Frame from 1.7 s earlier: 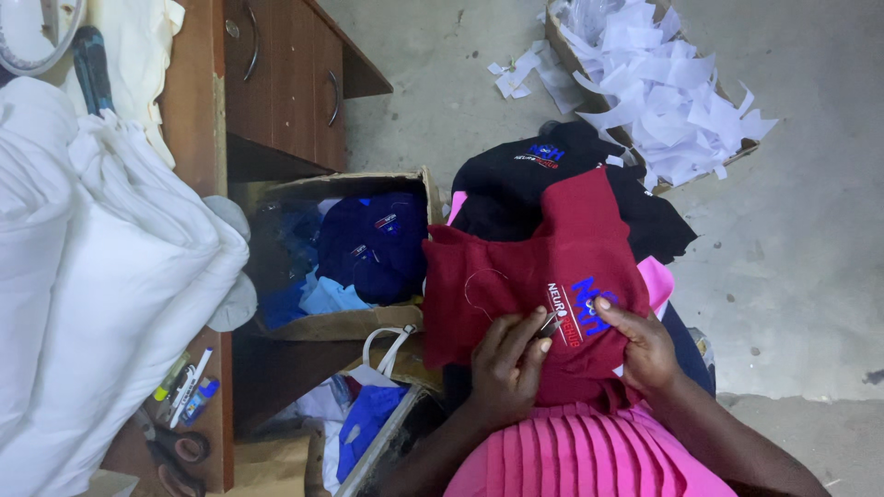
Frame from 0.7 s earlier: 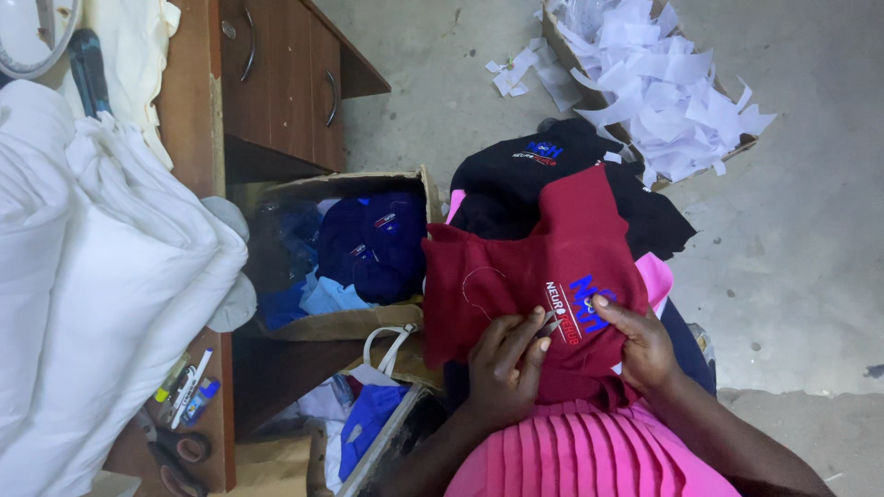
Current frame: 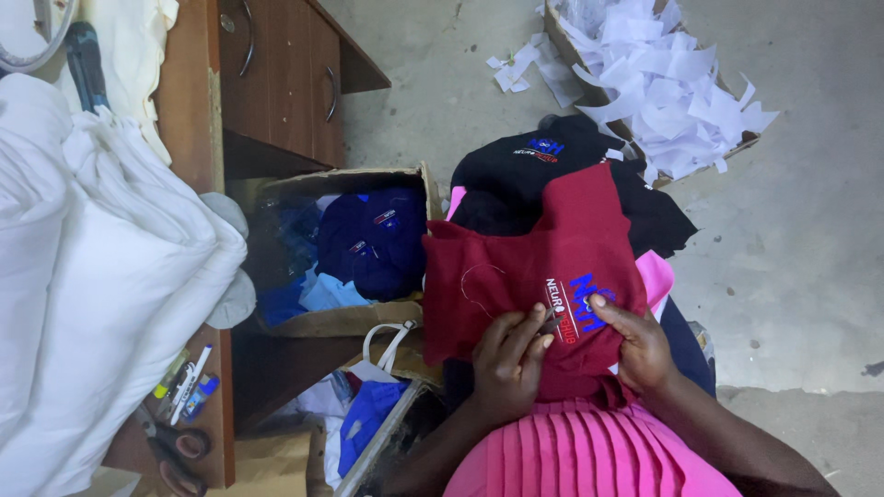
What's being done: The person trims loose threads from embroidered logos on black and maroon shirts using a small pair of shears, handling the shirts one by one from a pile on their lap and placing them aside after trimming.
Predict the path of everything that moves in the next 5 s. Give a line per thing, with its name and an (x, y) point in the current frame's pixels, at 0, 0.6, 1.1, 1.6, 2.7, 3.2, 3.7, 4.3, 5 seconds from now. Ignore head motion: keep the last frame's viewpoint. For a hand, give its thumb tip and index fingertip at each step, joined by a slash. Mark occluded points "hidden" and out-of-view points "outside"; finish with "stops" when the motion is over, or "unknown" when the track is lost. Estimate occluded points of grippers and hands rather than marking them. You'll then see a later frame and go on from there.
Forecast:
right hand: (595, 314)/(589, 293) (595, 299)/(582, 283) (577, 339)/(568, 301) (595, 311)/(583, 284) (590, 320)/(581, 289) (608, 322)/(580, 304) (618, 314)/(582, 300) (617, 321)/(586, 296) (618, 327)/(589, 300)

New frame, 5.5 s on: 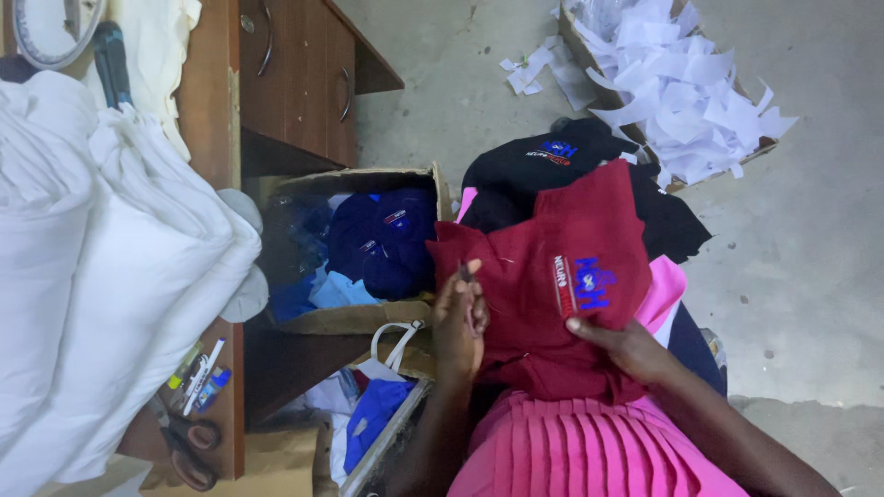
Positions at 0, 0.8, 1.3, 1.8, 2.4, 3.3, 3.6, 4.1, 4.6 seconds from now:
maroon embroidered shirt: (550, 282) (610, 268) (593, 265) (594, 269) (598, 278) (589, 265) stops
small thread snips: (466, 280) (439, 271) (455, 265) (456, 308) (489, 279) (536, 334) (534, 333) (537, 333) (542, 336)
left hand: (464, 283)/(473, 263) (465, 278)/(456, 292) (481, 264)/(464, 247) (491, 315)/(482, 270) (501, 307)/(514, 283) (541, 348)/(528, 312) (537, 347)/(527, 315) (537, 348)/(529, 315) (543, 346)/(536, 318)
right hand: (575, 334)/(559, 312) (704, 189)/(731, 204) (575, 323)/(579, 311) (566, 316)/(544, 332) (542, 342)/(524, 317) (584, 292)/(563, 276) stops

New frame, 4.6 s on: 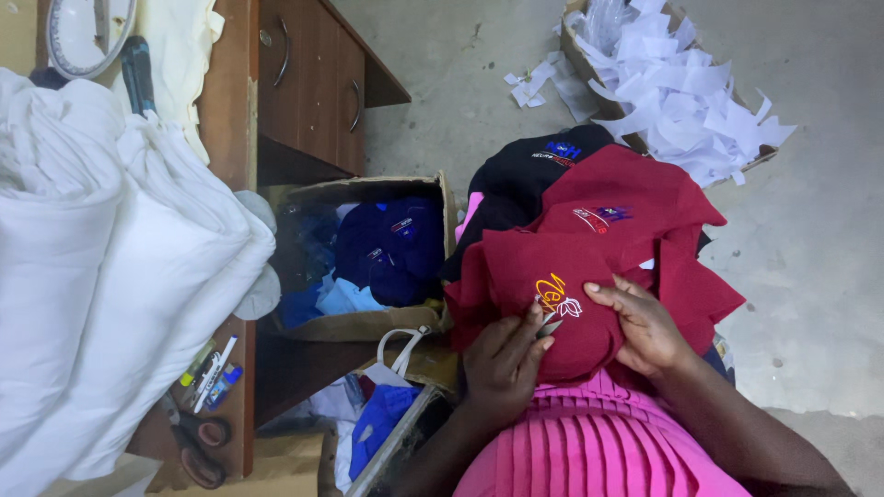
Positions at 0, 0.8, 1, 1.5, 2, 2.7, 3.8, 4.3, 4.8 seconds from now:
small thread snips: (544, 327) (530, 315) (528, 316) (539, 321) (538, 321) (536, 324) (536, 329) (532, 325) (531, 322)
left hand: (545, 337)/(537, 309) (529, 328)/(519, 305) (530, 327)/(519, 306) (539, 333)/(529, 313) (538, 334)/(532, 310) (536, 338)/(529, 308) (534, 344)/(534, 312) (531, 339)/(532, 310) (531, 336)/(531, 307)
right hand: (588, 290)/(570, 272) (594, 302)/(566, 289) (600, 310)/(564, 283) (575, 308)/(562, 297) (570, 317)/(560, 297) (573, 319)/(562, 301) stops

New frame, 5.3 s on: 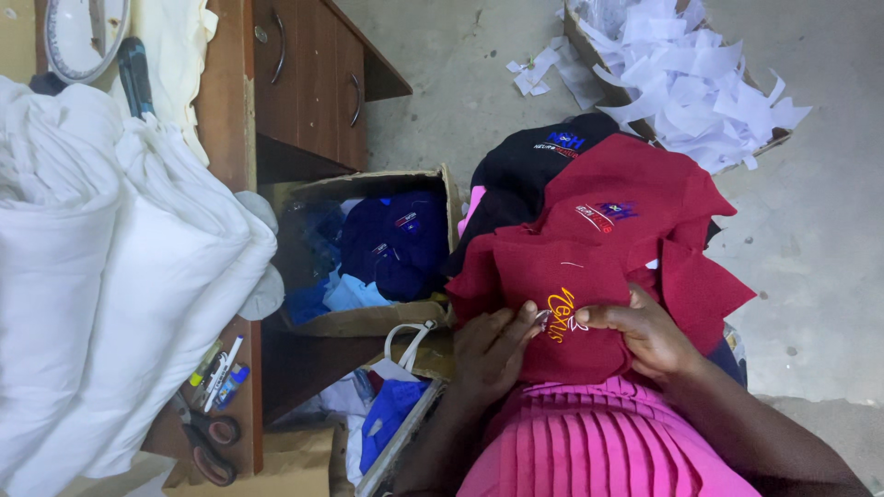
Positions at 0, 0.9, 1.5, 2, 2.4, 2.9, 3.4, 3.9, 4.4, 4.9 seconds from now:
small thread snips: (537, 319) (548, 328) (544, 328) (545, 329) (545, 328) (544, 324) (547, 326) (548, 324) (546, 334) (548, 334)
left hand: (536, 328)/(537, 305) (542, 335)/(546, 315) (534, 333)/(543, 313) (537, 334)/(544, 314) (536, 334)/(544, 317) (536, 327)/(551, 315) (538, 330)/(553, 316) (539, 328)/(555, 316) (539, 339)/(542, 320) (544, 339)/(546, 318)

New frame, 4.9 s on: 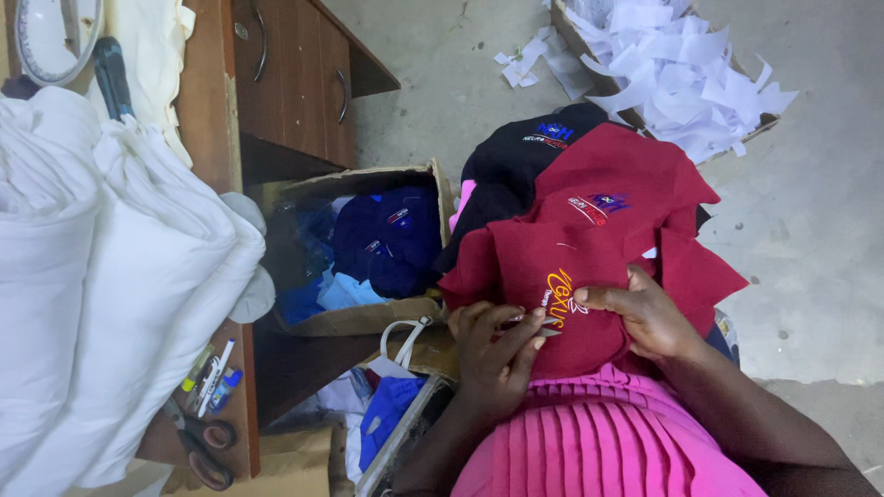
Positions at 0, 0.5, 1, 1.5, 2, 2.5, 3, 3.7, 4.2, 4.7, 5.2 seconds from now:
small thread snips: (543, 329) (545, 326) (542, 325) (544, 327) (543, 322) (506, 304) (477, 291) (480, 317) (496, 325) (550, 314) (552, 316)
left hand: (538, 335)/(540, 313) (539, 324)/(545, 311) (537, 324)/(540, 315) (537, 327)/(538, 317) (530, 323)/(539, 310) (560, 400)/(576, 389) (492, 287)/(494, 262) (505, 304)/(489, 277) (512, 335)/(483, 289) (550, 330)/(540, 299) (553, 333)/(543, 298)
right hand: (575, 296)/(561, 281) (569, 299)/(566, 287) (572, 300)/(560, 290) (571, 300)/(559, 283) (573, 298)/(566, 278) (573, 308)/(560, 289) (566, 294)/(560, 274) (577, 305)/(574, 320) (572, 291)/(568, 267) stops

